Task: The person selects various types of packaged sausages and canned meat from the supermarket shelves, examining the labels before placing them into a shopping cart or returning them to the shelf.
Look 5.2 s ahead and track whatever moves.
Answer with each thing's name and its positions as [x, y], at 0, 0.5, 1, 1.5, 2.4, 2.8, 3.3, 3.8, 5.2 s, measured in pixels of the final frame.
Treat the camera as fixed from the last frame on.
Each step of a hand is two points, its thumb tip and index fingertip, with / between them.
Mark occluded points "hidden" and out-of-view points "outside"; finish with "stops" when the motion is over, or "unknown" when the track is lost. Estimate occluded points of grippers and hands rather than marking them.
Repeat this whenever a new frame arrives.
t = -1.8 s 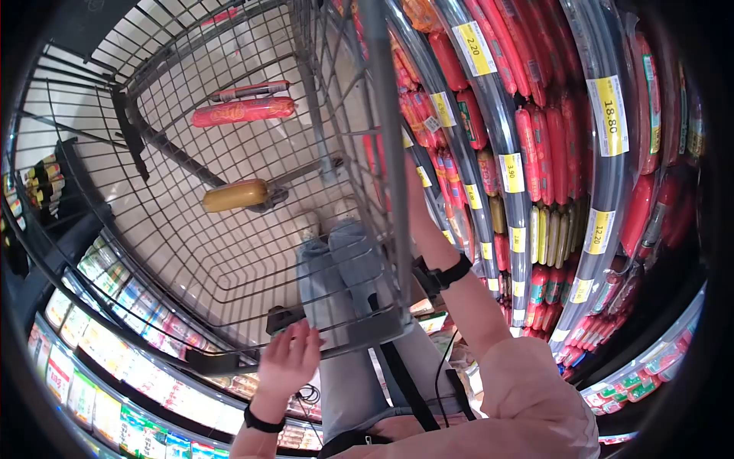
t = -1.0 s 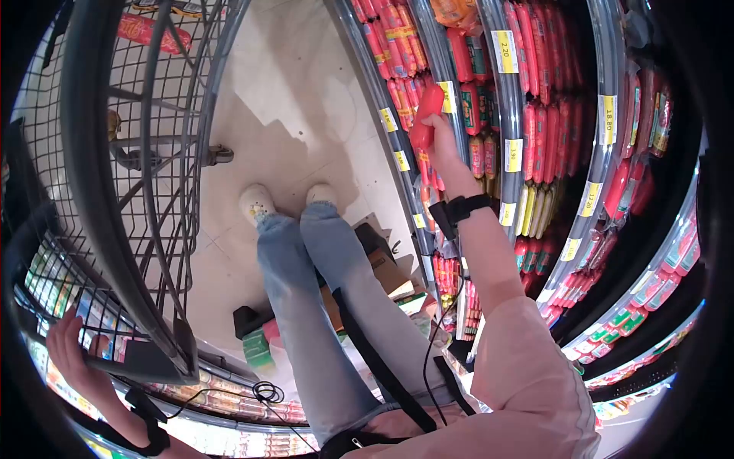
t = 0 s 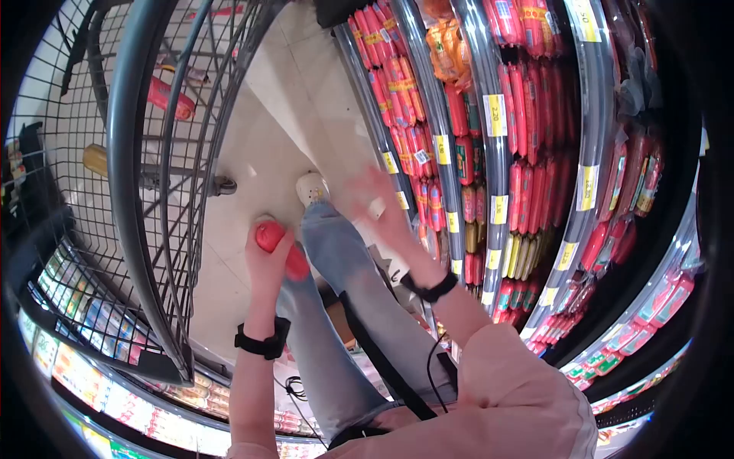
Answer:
thick red sausage: [281, 249] [328, 250] [337, 243] [378, 315] [157, 293] [55, 252] hidden hidden hidden
orange bag of sausages: [448, 52] [445, 44] [440, 47] [447, 74] [98, 286] [147, 178] stops
red sausage bundle with yellow tape: [397, 94] [397, 94] [397, 94] [397, 94] [397, 94] [397, 94] [397, 94] [396, 96] [321, 175]
left hand: [286, 231]/[277, 225] [336, 219]/[326, 216] [346, 210]/[335, 209] [403, 303]/[379, 267] [87, 347]/[72, 332] [221, 441]/[210, 436] [392, 113]/[380, 103] [395, 81]/[383, 80] [282, 151]/[302, 144]
right hand: [357, 206]/[362, 175] [442, 51]/[459, 61] [429, 63]/[434, 54] [468, 112]/[470, 114] unknown

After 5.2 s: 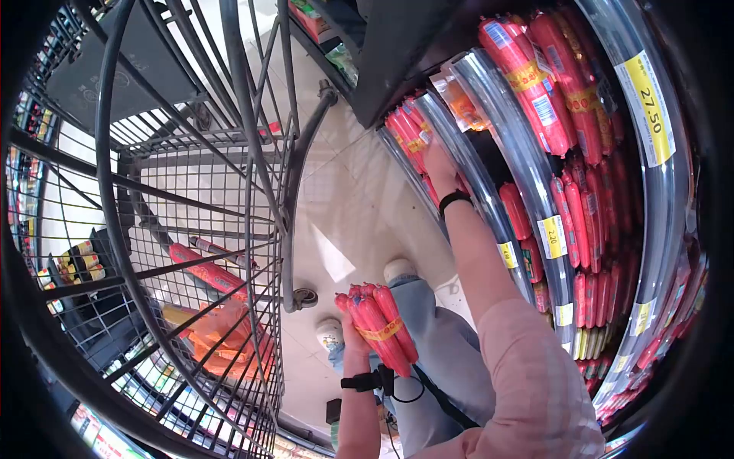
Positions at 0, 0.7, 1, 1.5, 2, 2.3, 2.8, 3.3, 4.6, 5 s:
red sausage bundle with yellow tape: [380, 328] [380, 329] [380, 329] [375, 332] [370, 336] [379, 334] [379, 348] [379, 353] [373, 365] [370, 368]
right hand: [428, 140]/[433, 127] [434, 148]/[447, 146] [430, 173]/[441, 156] [423, 161]/[455, 159] [416, 155]/[437, 134] [424, 153]/[441, 138] [412, 190]/[430, 163] [587, 126]/[615, 106] [568, 124]/[619, 113] [557, 182]/[604, 162]

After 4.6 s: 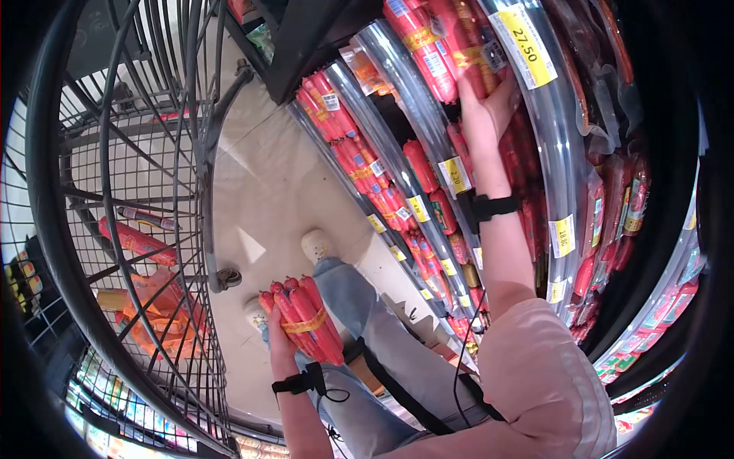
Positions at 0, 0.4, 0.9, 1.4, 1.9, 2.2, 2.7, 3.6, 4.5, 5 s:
red sausage bundle with yellow tape: [304, 321] [302, 326] [299, 320] [326, 324] [338, 306] [311, 287] [314, 239] [363, 166] stops
left hand: [272, 306]/[282, 293] [269, 308]/[283, 296] [269, 310]/[277, 297] [322, 338]/[293, 305] [338, 319]/[318, 293] [309, 304]/[301, 285] [293, 279]/[295, 268] [318, 286]/[325, 280] [321, 297]/[327, 291] [330, 293]/[337, 289]
right hand: [458, 73]/[510, 66] [446, 114]/[488, 94] [305, 327]/[303, 304] [331, 341]/[324, 305] [346, 323]/[335, 284] [323, 310]/[323, 265] [321, 263]/[332, 227] [362, 178]/[388, 172] [369, 178]/[405, 190] [369, 173]/[401, 187]

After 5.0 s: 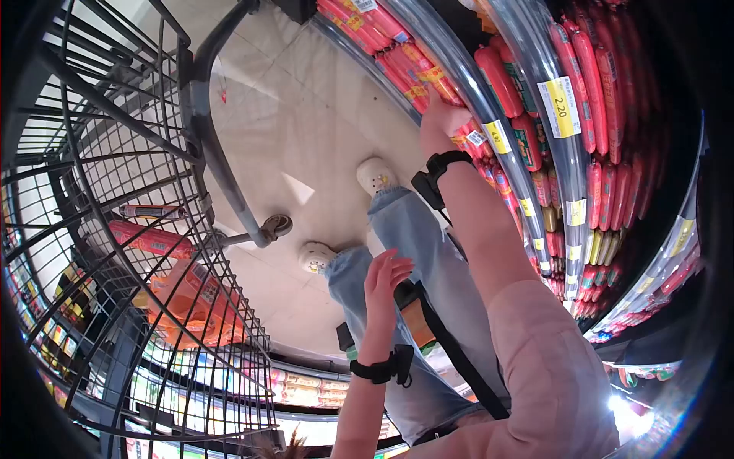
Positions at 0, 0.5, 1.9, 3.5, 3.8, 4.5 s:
gray wire shopping cart: [132, 235] [132, 235] [171, 287] [344, 302] [344, 302] [305, 419]
sausage in clear vacuum pack: hidden hidden [524, 244] hidden hidden [524, 362]
left hand: [385, 259]/[395, 250] [394, 269]/[402, 257] [320, 445]/[292, 432] unknown
right hand: [429, 89]/[472, 107] [429, 107]/[473, 126] [460, 280]/[464, 270] unknown

